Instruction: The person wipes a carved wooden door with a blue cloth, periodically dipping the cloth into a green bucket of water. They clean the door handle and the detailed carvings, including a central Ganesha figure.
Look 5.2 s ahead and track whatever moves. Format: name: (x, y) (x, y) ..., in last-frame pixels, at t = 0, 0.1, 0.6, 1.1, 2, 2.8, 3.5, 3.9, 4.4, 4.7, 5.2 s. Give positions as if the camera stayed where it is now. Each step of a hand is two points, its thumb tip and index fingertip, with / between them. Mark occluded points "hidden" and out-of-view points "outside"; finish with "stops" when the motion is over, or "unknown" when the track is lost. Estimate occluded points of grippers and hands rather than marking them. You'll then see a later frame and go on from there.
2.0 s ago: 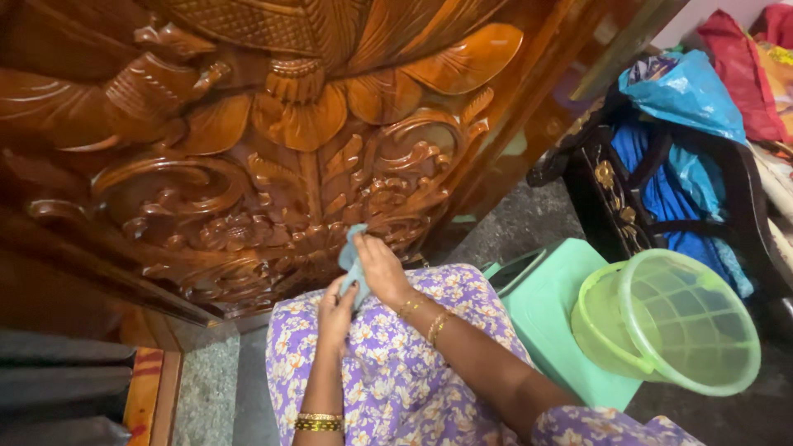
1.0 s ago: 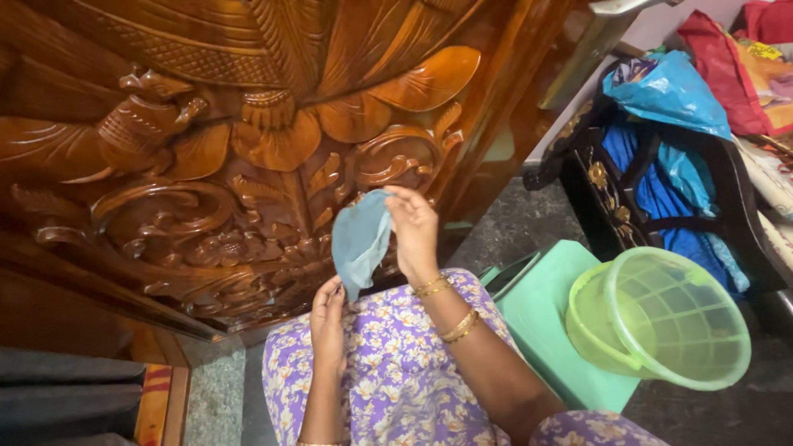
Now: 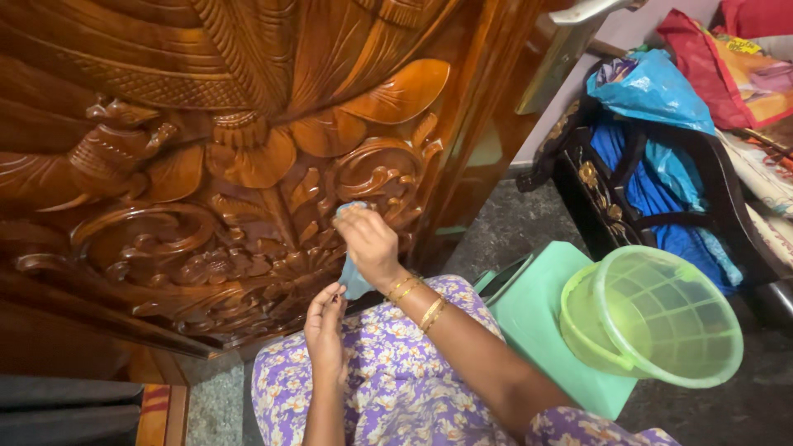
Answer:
blue cloth: (354, 258) (350, 257) (339, 269) (351, 266) (362, 256) (362, 255) (372, 256) (365, 267) (326, 292) (338, 289) (378, 265)
left hand: (333, 300)/(336, 286) (332, 301)/(334, 287) (322, 316)/(323, 300) (327, 318)/(328, 301) (348, 310)/(350, 292) (361, 309)/(363, 293) (361, 312)/(364, 294) (344, 321)/(347, 305) (316, 342)/(317, 326) (316, 341)/(318, 324) (364, 325)/(373, 308)
right hand: (346, 230)/(339, 218) (339, 234)/(332, 218) (331, 254)/(322, 236) (358, 240)/(344, 219) (360, 216)/(362, 205) (359, 235)/(351, 215) (382, 220)/(383, 204) (380, 223)/(388, 210) (335, 255)/(341, 257) (349, 246)/(353, 247) (389, 212)/(394, 216)

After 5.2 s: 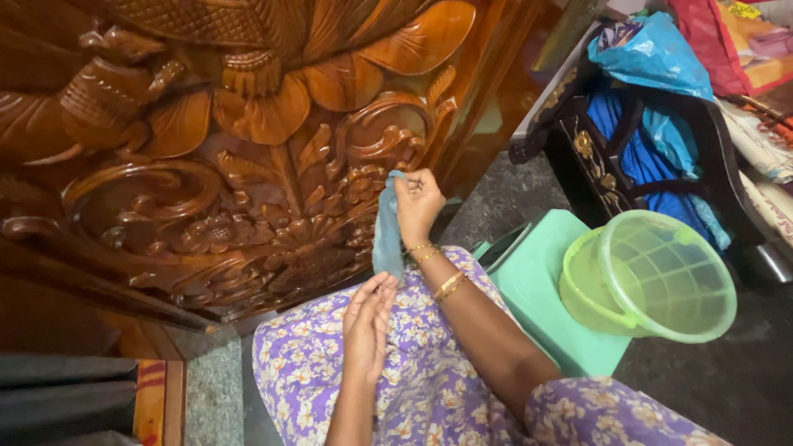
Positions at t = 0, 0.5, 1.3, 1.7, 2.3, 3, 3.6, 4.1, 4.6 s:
blue cloth: (388, 232) (338, 257) (376, 233) (407, 224) (400, 231) (369, 253) (379, 254) (399, 251) (364, 265)
left hand: (377, 292)/(385, 275) (344, 291)/(345, 282) (372, 289)/(365, 278) (390, 284)/(383, 272) (389, 293)/(383, 280) (372, 306)/(365, 296) (378, 300)/(372, 293) (397, 297)/(391, 285) (357, 318)/(353, 306)
right hand: (399, 177)/(404, 181) (343, 222)/(351, 229) (401, 185)/(405, 193) (421, 168)/(427, 160) (414, 184)/(419, 174) (379, 214)/(382, 214) (392, 209)/(395, 210) (413, 202)/(413, 203) (367, 220)/(371, 219)

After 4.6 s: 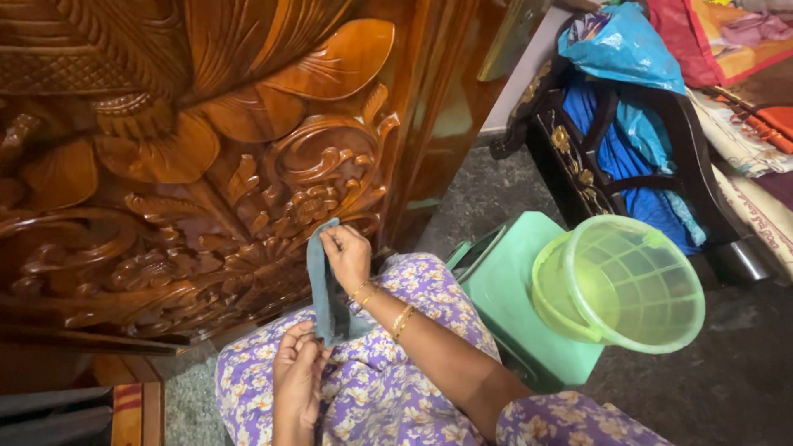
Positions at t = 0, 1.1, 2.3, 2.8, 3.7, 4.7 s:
blue cloth: (321, 282) (360, 250) (365, 251) (369, 258) (363, 263) (362, 264)
left hand: (314, 339)/(311, 326) (358, 309)/(350, 297) (378, 299)/(372, 288) (378, 303)/(372, 292) (369, 306)/(363, 294) (363, 306)/(355, 294)
right hand: (323, 236)/(328, 234) (352, 237)/(375, 212) (374, 220)/(374, 207) (376, 239)/(380, 224) (371, 225)/(369, 230) (365, 220)/(367, 220)

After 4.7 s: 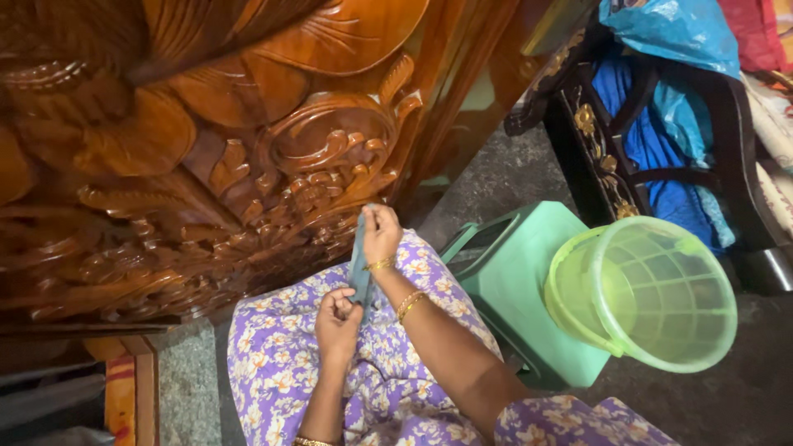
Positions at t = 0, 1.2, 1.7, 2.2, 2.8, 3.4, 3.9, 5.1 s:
blue cloth: (361, 260) (342, 260) (361, 260) (343, 258) (344, 260) (384, 261) (414, 251) (721, 40)
left hand: (360, 307)/(352, 293) (350, 313)/(343, 299) (358, 308)/(351, 295) (352, 307)/(345, 296) (354, 305)/(348, 295) (372, 308)/(366, 294) (391, 307)/(389, 292) (686, 99)/(741, 56)
right hand: (366, 211)/(367, 210) (344, 227)/(345, 221) (369, 218)/(372, 212) (350, 222)/(353, 219) (343, 230)/(342, 222) (394, 224)/(396, 221) (443, 210)/(443, 210) (756, 75)/(792, 51)

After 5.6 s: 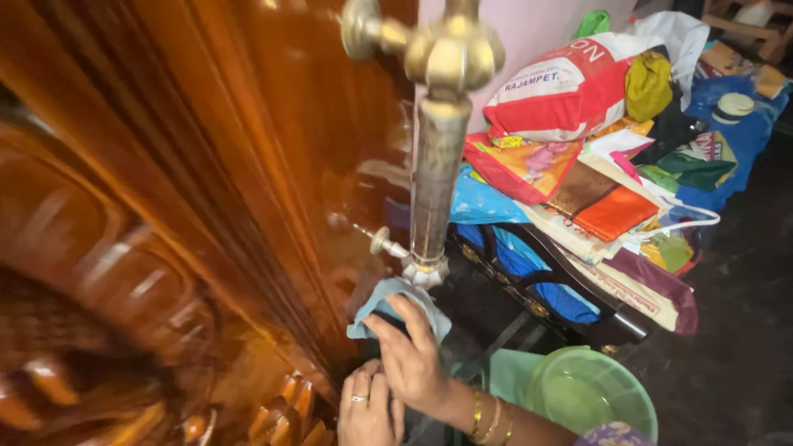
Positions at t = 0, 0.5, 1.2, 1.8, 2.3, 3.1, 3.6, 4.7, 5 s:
blue cloth: (399, 312) (359, 242) (354, 199) (332, 188) (373, 229) (357, 197) (322, 308) (225, 143) (211, 57)
left hand: (397, 388)/(390, 371) (386, 361)/(379, 348) (386, 395)/(388, 381) (387, 381)/(380, 378) (384, 383)/(378, 367) (344, 400)/(347, 377) (345, 403)/(341, 401) (351, 400)/(348, 389) (351, 400)/(349, 391)
right hand: (384, 339)/(370, 318) (340, 273)/(325, 246) (333, 222)/(301, 183) (313, 206)/(268, 155) (332, 239)/(318, 198) (355, 190)/(335, 129) (310, 267)/(283, 232) outside outside

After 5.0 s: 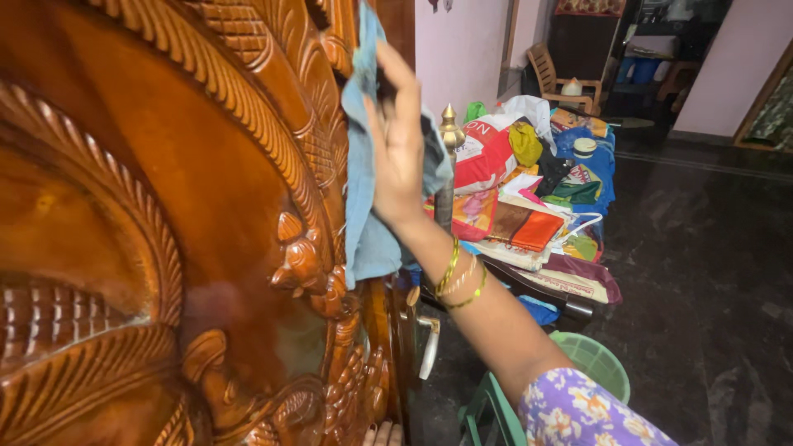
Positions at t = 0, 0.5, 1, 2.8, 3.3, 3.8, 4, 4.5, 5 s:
blue cloth: (382, 161) (389, 146) (416, 91) hidden outside outside (425, 4) outside outside
left hand: (407, 436)/(401, 431) (408, 433)/(403, 431) (446, 314)/(442, 310) outside outside outside outside outside (389, 21)/outside
right hand: (365, 104)/(379, 57) (364, 115)/(394, 53) (372, 60)/(407, 0) unknown

